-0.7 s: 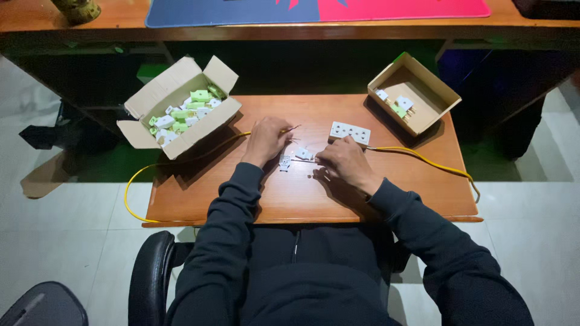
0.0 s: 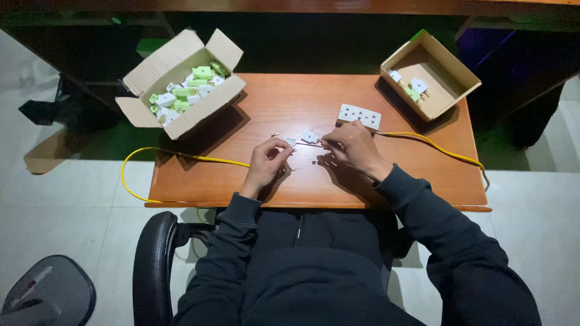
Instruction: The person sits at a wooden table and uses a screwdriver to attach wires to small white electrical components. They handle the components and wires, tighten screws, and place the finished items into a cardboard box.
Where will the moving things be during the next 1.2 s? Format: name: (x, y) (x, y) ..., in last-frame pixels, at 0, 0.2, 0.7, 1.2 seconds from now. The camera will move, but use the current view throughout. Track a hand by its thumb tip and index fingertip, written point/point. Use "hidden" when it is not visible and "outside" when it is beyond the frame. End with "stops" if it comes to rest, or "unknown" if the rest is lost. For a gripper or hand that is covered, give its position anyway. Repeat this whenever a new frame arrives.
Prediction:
left hand: (291, 149)/(292, 147) (298, 158)/(299, 156) (304, 160)/(305, 154) (305, 166)/(306, 153)
right hand: (326, 143)/(327, 144) (325, 146)/(326, 147) (316, 156)/(318, 152) (315, 154)/(316, 155)

